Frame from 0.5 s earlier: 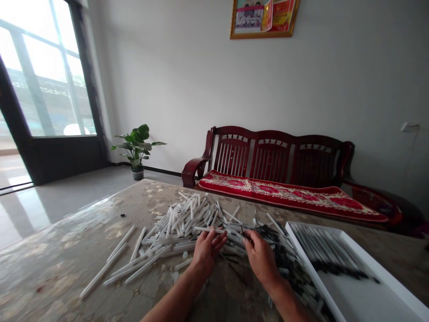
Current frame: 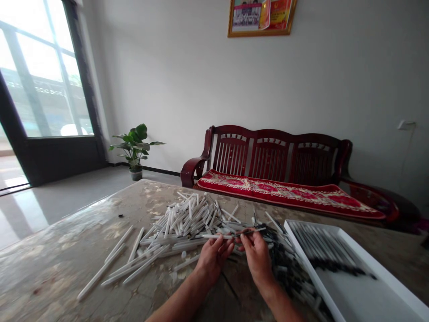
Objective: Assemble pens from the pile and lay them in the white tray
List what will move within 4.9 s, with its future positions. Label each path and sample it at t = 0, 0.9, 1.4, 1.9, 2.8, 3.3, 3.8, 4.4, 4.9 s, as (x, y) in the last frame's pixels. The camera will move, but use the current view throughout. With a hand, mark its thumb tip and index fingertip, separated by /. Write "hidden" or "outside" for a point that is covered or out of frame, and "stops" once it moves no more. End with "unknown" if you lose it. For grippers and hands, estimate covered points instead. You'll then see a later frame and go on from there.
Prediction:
translucent white pen barrel: (216, 236) (216, 236) (220, 236) (226, 246) (226, 239) (219, 234) (216, 234) (219, 235) (221, 237)
left hand: (223, 235)/(220, 235) (223, 236)/(221, 235) (225, 237)/(222, 236) (233, 249)/(231, 250) (233, 237)/(230, 238) (225, 235)/(223, 235) (222, 234)/(220, 233) (224, 235)/(222, 235) (229, 237)/(226, 239)
right hand: (241, 233)/(242, 232) (272, 246)/(263, 243) (274, 240)/(266, 238) (265, 246)/(263, 245) (258, 238)/(254, 236) (260, 238)/(258, 239) (237, 237)/(237, 237) (237, 238)/(238, 238) (241, 242)/(233, 236)

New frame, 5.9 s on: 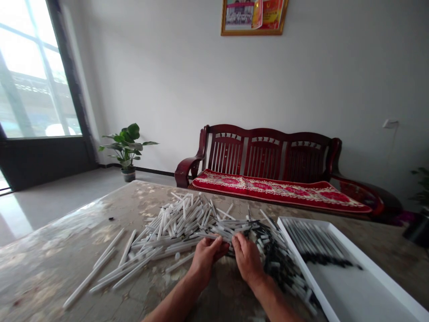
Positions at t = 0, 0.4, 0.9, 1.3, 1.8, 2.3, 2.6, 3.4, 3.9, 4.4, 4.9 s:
translucent white pen barrel: (217, 238) (217, 238) (217, 238) (215, 237) (222, 253) (216, 234) (213, 234) (208, 234) (209, 234) (209, 234) (214, 234)
left hand: (224, 236)/(221, 240) (225, 237)/(222, 241) (225, 236)/(222, 242) (226, 239)/(223, 241) (231, 242)/(239, 259) (226, 237)/(225, 237) (222, 237)/(219, 235) (217, 232)/(212, 233) (216, 232)/(212, 233) (215, 233)/(212, 234) (219, 233)/(215, 234)
right hand: (234, 236)/(231, 245) (234, 234)/(232, 248) (231, 236)/(230, 247) (233, 232)/(232, 247) (239, 232)/(245, 250) (262, 242)/(259, 241) (265, 244)/(258, 244) (241, 242)/(232, 237) (239, 239)/(232, 233) (233, 235)/(237, 233) (231, 236)/(230, 235)

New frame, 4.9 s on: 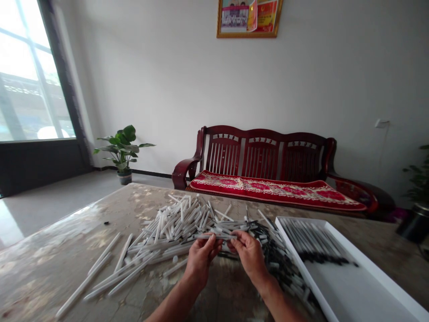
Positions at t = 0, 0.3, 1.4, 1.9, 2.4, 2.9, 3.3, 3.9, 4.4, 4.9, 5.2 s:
translucent white pen barrel: (212, 236) (216, 236) (330, 227) (327, 235) hidden hidden hidden hidden hidden hidden hidden
translucent white pen barrel: hidden hidden hidden hidden hidden hidden (204, 234) (203, 234) (205, 238) (207, 237) (215, 242)
thin pen ink refill: hidden hidden hidden hidden hidden hidden hidden hidden (247, 229) (245, 234) (238, 243)
left hand: (218, 235)/(213, 236) (218, 236)/(214, 235) (224, 247)/(220, 245) (219, 248)/(219, 249) (219, 254)/(222, 252) (220, 249)/(224, 247) (213, 237)/(212, 240) (213, 234)/(210, 235) (213, 237)/(210, 236) (213, 238)/(211, 237) (218, 242)/(216, 240)
right hand: (229, 238)/(229, 236) (232, 236)/(230, 236) (326, 224)/(327, 231) (322, 225)/(319, 227) (254, 260)/(252, 258) (240, 250)/(236, 251) (271, 263)/(260, 265) (260, 245)/(256, 249) (251, 228)/(252, 229) (248, 233)/(248, 233) (237, 248)/(236, 241)

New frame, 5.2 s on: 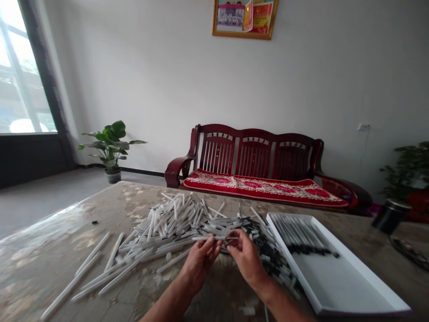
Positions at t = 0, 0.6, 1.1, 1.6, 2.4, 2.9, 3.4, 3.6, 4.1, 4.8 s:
translucent white pen barrel: (208, 238) (203, 237) (205, 238) (208, 239) (212, 241) (213, 241) (210, 239) (218, 249) (217, 232) (227, 240)
left hand: (212, 238)/(210, 236) (208, 237)/(207, 235) (211, 239)/(210, 237) (215, 240)/(211, 238) (221, 241)/(216, 241) (221, 242)/(216, 242) (215, 238)/(213, 239) (220, 240)/(217, 241) (221, 243)/(221, 242) (219, 252)/(225, 249)
right hand: (230, 243)/(229, 237) (267, 243)/(263, 243) (233, 241)/(232, 238) (230, 242)/(229, 242) (234, 236)/(230, 249) (231, 239)/(232, 255) (256, 230)/(250, 227) (260, 235)/(252, 229) (259, 238)/(255, 235) (251, 231)/(246, 225)

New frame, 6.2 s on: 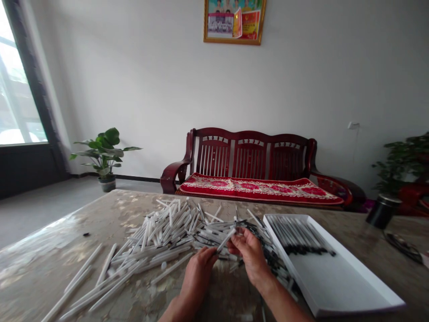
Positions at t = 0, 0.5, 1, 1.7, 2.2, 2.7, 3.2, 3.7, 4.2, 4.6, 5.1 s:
translucent white pen barrel: (226, 240) (208, 245) (208, 231) (327, 235) (320, 235) hidden hidden hidden hidden hidden hidden
translucent white pen barrel: hidden hidden hidden hidden hidden hidden hidden hidden (206, 237) (215, 242) (215, 245)
left hand: (218, 255)/(221, 256) (212, 243)/(211, 241) (219, 250)/(219, 246) (216, 251)/(214, 247) (212, 247)/(211, 244) (208, 242)/(209, 247) (215, 252)/(218, 250) (206, 239)/(209, 247) (209, 247)/(211, 240) (211, 252)/(215, 246) (212, 253)/(217, 247)
right hand: (232, 234)/(233, 234) (219, 262)/(216, 261) (221, 266)/(222, 275) (333, 247)/(331, 248) (326, 242)/(326, 244) (243, 243)/(241, 245) (231, 242)/(230, 240) (242, 246)/(239, 247) (248, 248)/(239, 247) (236, 226)/(234, 229) (234, 224)/(232, 226)

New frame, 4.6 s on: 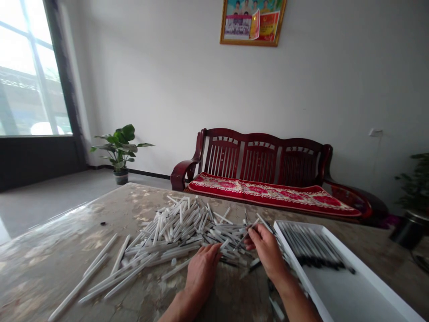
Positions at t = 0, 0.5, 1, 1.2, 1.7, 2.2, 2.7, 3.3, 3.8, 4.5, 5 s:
translucent white pen barrel: (224, 244) (224, 246) (214, 237) hidden hidden hidden (222, 256) (220, 264) (224, 250) (209, 240) (206, 241)
thin pen ink refill: hidden hidden hidden hidden hidden hidden hidden hidden (230, 260) (226, 255) (229, 246)
left hand: (220, 253)/(224, 248) (221, 254)/(226, 249) (214, 245)/(219, 235) (217, 250)/(220, 242) (217, 251)/(223, 250) (217, 243)/(213, 242) (219, 243)/(198, 219) (221, 247)/(197, 219) (227, 250)/(225, 254) (212, 240)/(213, 234) (209, 241)/(207, 237)
right hand: (248, 229)/(245, 232) (247, 227)/(244, 230) (249, 248)/(243, 246) (261, 250)/(255, 250) (274, 275)/(265, 265) (272, 278)/(264, 269) (250, 250)/(244, 249) (226, 268)/(230, 274) (228, 269)/(228, 270) (224, 254)/(226, 252) (230, 247)/(232, 245)

